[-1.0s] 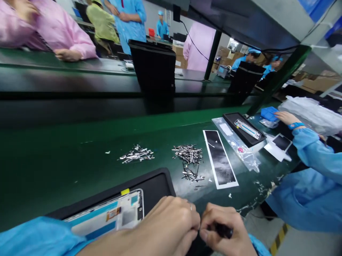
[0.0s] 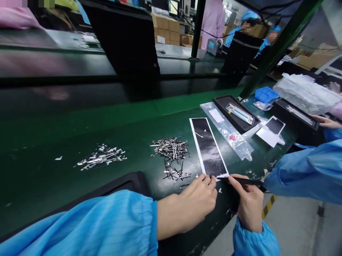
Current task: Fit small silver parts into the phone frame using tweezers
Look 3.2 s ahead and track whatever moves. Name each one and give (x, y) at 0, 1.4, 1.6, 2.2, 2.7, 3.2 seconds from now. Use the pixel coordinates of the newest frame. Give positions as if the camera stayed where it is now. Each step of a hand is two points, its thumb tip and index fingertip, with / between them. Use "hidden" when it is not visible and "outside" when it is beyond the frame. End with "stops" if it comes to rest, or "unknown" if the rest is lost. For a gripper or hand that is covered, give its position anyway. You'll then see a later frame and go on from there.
black tweezers: (243, 182) (267, 188) (273, 199) (266, 213) (269, 216) (269, 217)
small thin silver part: hidden hidden (211, 192) (213, 209) (214, 213) (214, 217)
left hand: (207, 212)/(212, 191) (211, 190)/(215, 196) (217, 198)/(219, 204) (212, 224)/(216, 217) (212, 231)/(216, 224) (215, 234)/(218, 226)
right hand: (231, 178)/(230, 177) (257, 184)/(254, 181) (259, 197)/(254, 189) (247, 206)/(247, 203) (252, 211)/(249, 206) (250, 212)/(249, 207)

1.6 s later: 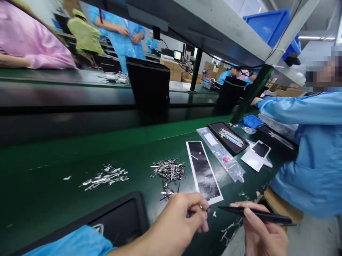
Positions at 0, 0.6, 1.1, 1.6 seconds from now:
black tweezers: (255, 214) (246, 222) (248, 224) (248, 225)
small thin silver part: (204, 208) (204, 220) (204, 223) (204, 226)
left hand: (208, 214)/(210, 221) (203, 232)/(207, 229) (202, 237)/(207, 235) (204, 238)/(208, 236)
right hand: (244, 212)/(241, 207) (232, 219)/(231, 215) (235, 221)/(233, 217) (234, 223)/(233, 218)

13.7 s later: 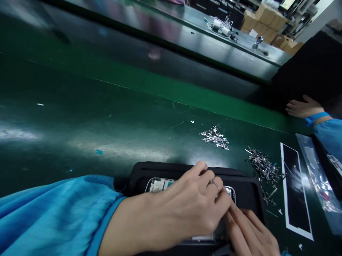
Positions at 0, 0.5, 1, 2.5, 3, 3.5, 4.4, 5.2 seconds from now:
small thin silver part: hidden hidden hidden hidden hidden hidden (321, 255) outside
left hand: (212, 200)/(218, 199) (201, 193)/(209, 191) (199, 189)/(203, 193) unknown

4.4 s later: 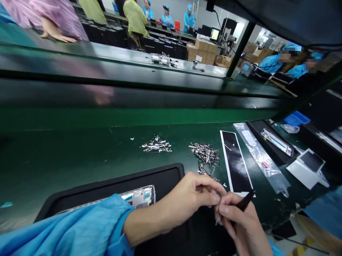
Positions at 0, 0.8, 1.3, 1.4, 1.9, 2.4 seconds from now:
black tweezers: (243, 203) (250, 214) (254, 221) (255, 228) (283, 221) (275, 208)
small thin silver part: (220, 200) (218, 206) (221, 203) hidden hidden hidden
left hand: (225, 200)/(230, 200) (217, 193)/(213, 196) (219, 193)/(215, 196) (220, 199)/(221, 192) (233, 200)/(234, 211) (227, 217)/(235, 206)
right hand: (218, 205)/(219, 213) (226, 211)/(220, 211) (228, 209)/(223, 217) (229, 213)/(226, 226) (276, 214)/(268, 217) (260, 200)/(258, 200)

